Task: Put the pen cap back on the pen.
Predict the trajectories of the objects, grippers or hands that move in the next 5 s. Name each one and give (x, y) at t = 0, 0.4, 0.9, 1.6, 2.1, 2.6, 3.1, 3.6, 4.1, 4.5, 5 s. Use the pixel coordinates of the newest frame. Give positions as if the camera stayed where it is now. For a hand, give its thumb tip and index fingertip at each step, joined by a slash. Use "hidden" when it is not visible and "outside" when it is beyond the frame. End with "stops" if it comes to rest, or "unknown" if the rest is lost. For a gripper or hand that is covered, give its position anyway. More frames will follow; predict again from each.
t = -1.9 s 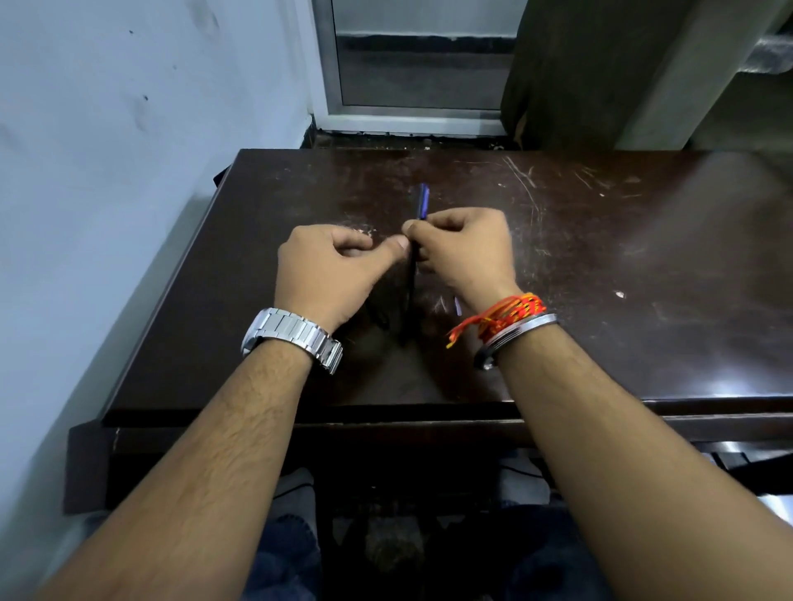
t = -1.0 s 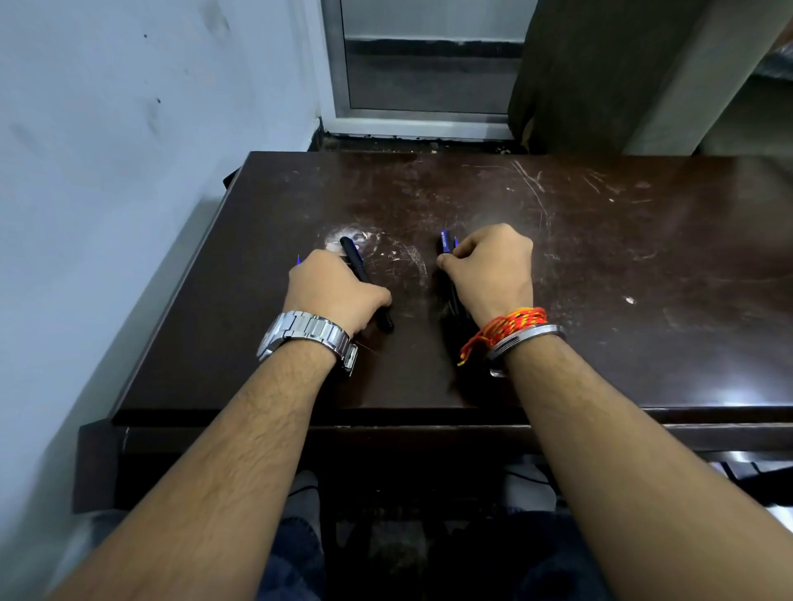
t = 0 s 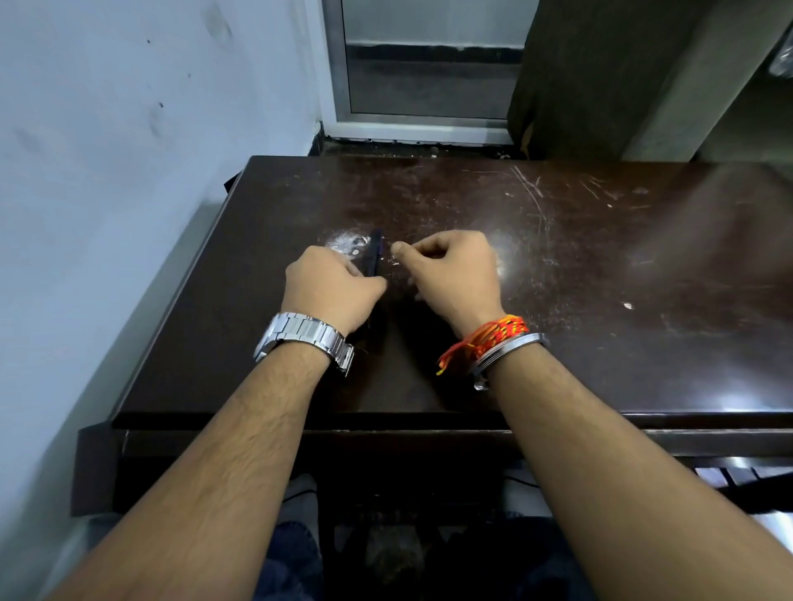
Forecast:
black pen barrel: (373, 270) (381, 278) (388, 254) (350, 249) (367, 278) (388, 276) (387, 271) (388, 271) (392, 266) stops
black pen cap with blue clip: (375, 244) (390, 223) (405, 219) (402, 260) (395, 281) stops
black pen grip with blue tip: hidden hidden hidden (354, 233) (368, 235) (392, 233) stops
left hand: (373, 279)/(368, 290) (394, 258)/(401, 271) (396, 239)/(405, 262) (359, 258)/(366, 269) (385, 263)/(376, 267) (400, 276)/(394, 276) (398, 271)/(394, 263) (398, 271)/(396, 264) (402, 271)/(398, 260) (396, 273)/(400, 265) (401, 269)/(397, 258)
right hand: (393, 241)/(402, 266) (374, 236)/(378, 255) (386, 230)/(396, 249) (397, 268)/(410, 281) (401, 247)/(408, 263) (380, 231)/(382, 253) (385, 232)/(389, 224) (382, 234)/(404, 213) (385, 224)/(403, 212) (388, 233)/(402, 216) (394, 235)/(402, 213)

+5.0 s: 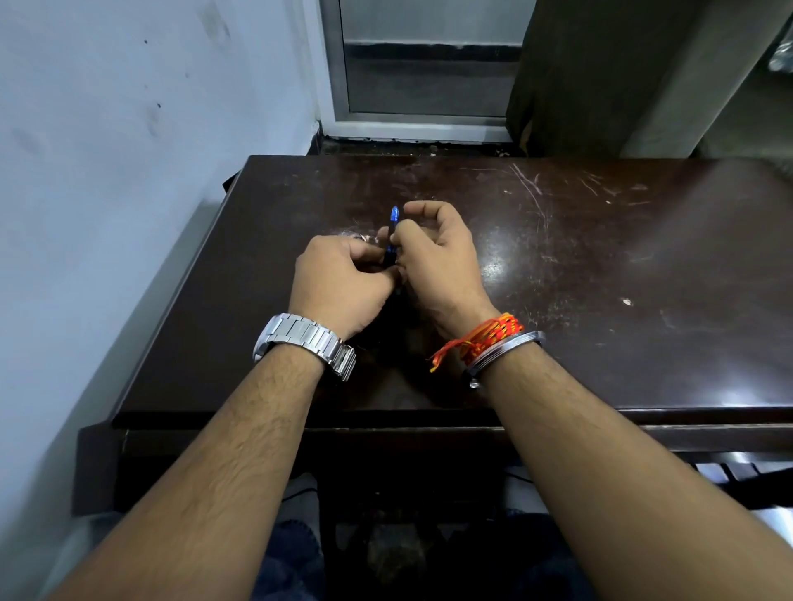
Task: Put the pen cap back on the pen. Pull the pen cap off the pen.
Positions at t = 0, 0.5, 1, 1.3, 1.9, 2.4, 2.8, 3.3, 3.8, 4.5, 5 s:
black pen barrel: (389, 263) (390, 264) (388, 267) (387, 268) (357, 301) (362, 307) (377, 279) (349, 255) (307, 266) (326, 260) (356, 278)
black pen grip with blue tip: (393, 227) (393, 227) (392, 229) (391, 227) (401, 259) (403, 275) (404, 289) stops
blue ink refill: hidden hidden hidden hidden (357, 241) (367, 245) (398, 235) (386, 254) (319, 291) hidden hidden
left hand: (399, 267)/(395, 256) (396, 268)/(392, 263) (398, 268)/(396, 266) (396, 268)/(392, 266) (369, 275)/(369, 267) (376, 281)/(379, 271) (384, 285)/(387, 278) (387, 258)/(383, 267) (310, 292)/(296, 297) (333, 269)/(324, 287) (350, 255)/(356, 275)
right hand: (392, 233)/(400, 211) (379, 231)/(405, 216) (388, 237)/(400, 217) (384, 230)/(404, 216) (405, 263)/(403, 260) (405, 245)/(410, 267) (398, 216)/(396, 245) (391, 222)/(387, 247) (402, 229)/(399, 244) (454, 238)/(445, 248) (464, 267)/(472, 267)

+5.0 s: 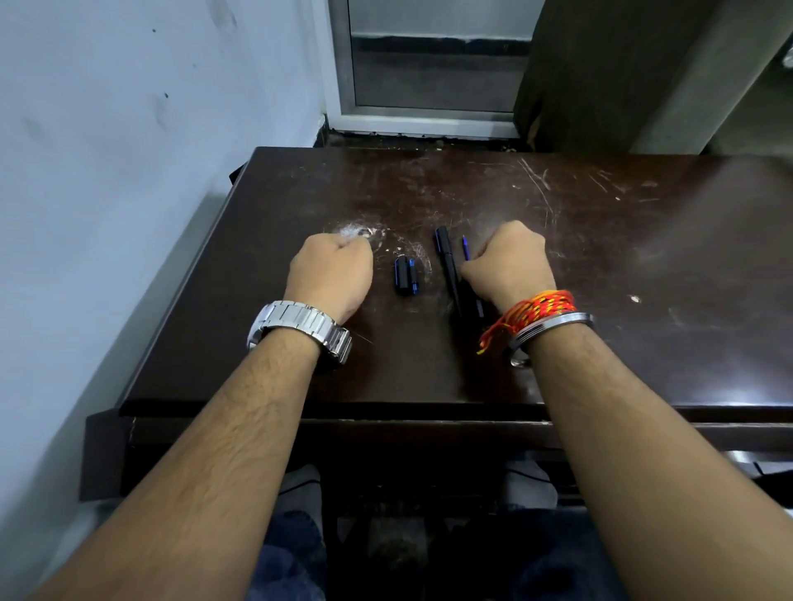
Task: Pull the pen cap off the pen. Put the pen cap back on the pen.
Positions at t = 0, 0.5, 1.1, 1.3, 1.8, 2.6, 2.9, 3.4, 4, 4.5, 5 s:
black pen barrel: (363, 270) (395, 290) (399, 292) (396, 283) (383, 271) (388, 279) (396, 293) (399, 293) (395, 286) stops
black pen grip with blue tip: (413, 276) (413, 276) (413, 276) (413, 276) (411, 272) (430, 246) (440, 201) (439, 192) (407, 217) stops
blue ink refill: (472, 275) (427, 197) (426, 186) (408, 201) (387, 206) (395, 214) (413, 231) (418, 235) hidden hidden hidden
left hand: (357, 248)/(363, 267) (418, 272)/(410, 262) (420, 274)/(420, 263) (415, 260)/(412, 243) (395, 251)/(393, 240) (398, 262)/(403, 252) (407, 280)/(411, 266) (409, 283)/(414, 269) (412, 268)/(413, 254) (417, 266)/(415, 248) (419, 262)/(411, 242)
right hand: (471, 261)/(479, 261) (422, 198)/(419, 199) (422, 193)/(420, 191) (399, 216)/(408, 223) (416, 266)/(419, 270) (419, 246)/(437, 258) (442, 201)/(432, 211) (438, 198)/(434, 192) (401, 224)/(416, 219) (396, 224)/(407, 223) (390, 222)/(402, 221)

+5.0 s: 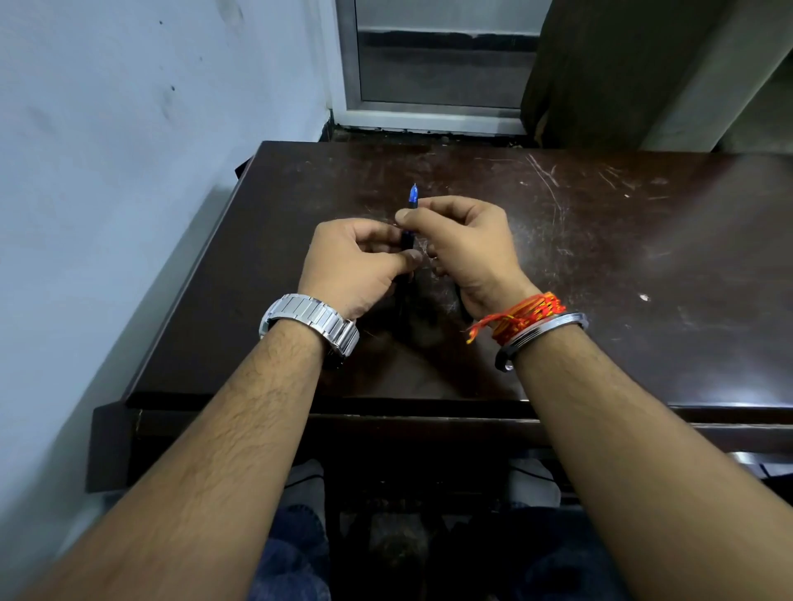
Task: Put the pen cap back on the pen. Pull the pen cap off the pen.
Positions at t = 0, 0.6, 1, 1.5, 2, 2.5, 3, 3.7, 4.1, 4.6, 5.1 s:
black pen barrel: (404, 276) (406, 275) (406, 276) (409, 277) (403, 276) (404, 274) (390, 263) (413, 283) (411, 270) (414, 275) (413, 279)
black pen cap with blue clip: hidden hidden hidden hidden hidden hidden (409, 263) (446, 173) (419, 191) (420, 207) (416, 214)
black pen grip with blue tip: (411, 207) (414, 207) (413, 206) (411, 207) (416, 205) (407, 206) (390, 212) (424, 227) hidden hidden hidden
left hand: (427, 257)/(418, 237) (429, 261)/(414, 246) (429, 246)/(408, 240) (427, 256)/(420, 252) (432, 249)/(411, 247) (424, 246)/(413, 244) (405, 247)/(403, 248) (428, 273)/(437, 264) (427, 253)/(432, 250) (429, 251)/(430, 250) (425, 255)/(430, 256)
right hand: (397, 217)/(410, 216) (396, 219)/(405, 216) (402, 215)/(408, 216) (402, 213)/(406, 217) (403, 215)/(407, 220) (396, 213)/(402, 222) (403, 268)/(420, 273) (445, 185)/(440, 181) (418, 203)/(419, 192) (422, 217)/(409, 178) (423, 217)/(403, 185)

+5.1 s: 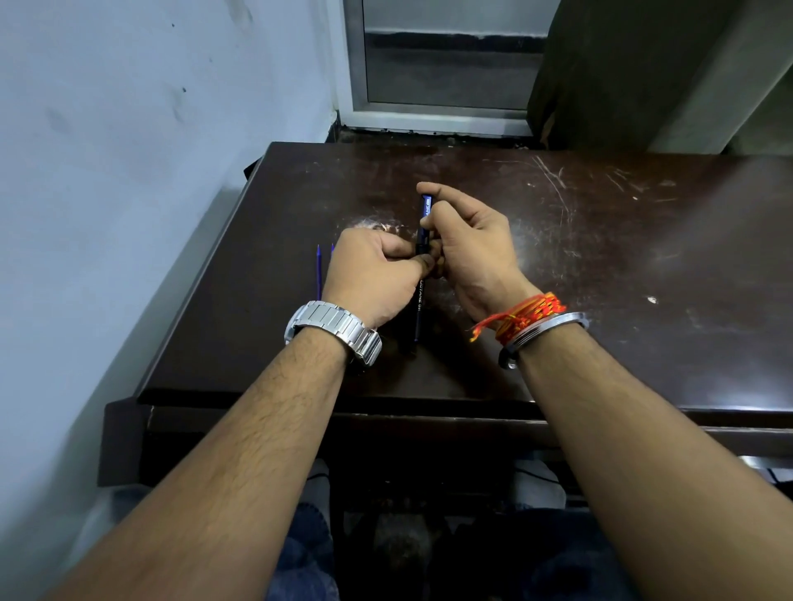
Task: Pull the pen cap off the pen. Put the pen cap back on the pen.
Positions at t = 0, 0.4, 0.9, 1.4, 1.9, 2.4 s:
black pen barrel: (421, 280) (412, 258) (453, 241) (484, 271) (486, 274) (476, 258)
black pen cap with blue clip: (425, 216) (412, 194) (455, 185) (477, 234) (479, 239) (472, 239)
left hand: (433, 256)/(438, 257) (426, 240)/(423, 239) (421, 225)/(418, 249) (413, 246)/(405, 258) (387, 244)/(383, 254) (345, 276)/(329, 279)
right hand: (431, 218)/(412, 186) (443, 216)/(439, 216) (436, 248)/(451, 256) (481, 267)/(487, 269) (472, 260)/(492, 265) (454, 270)/(482, 263)

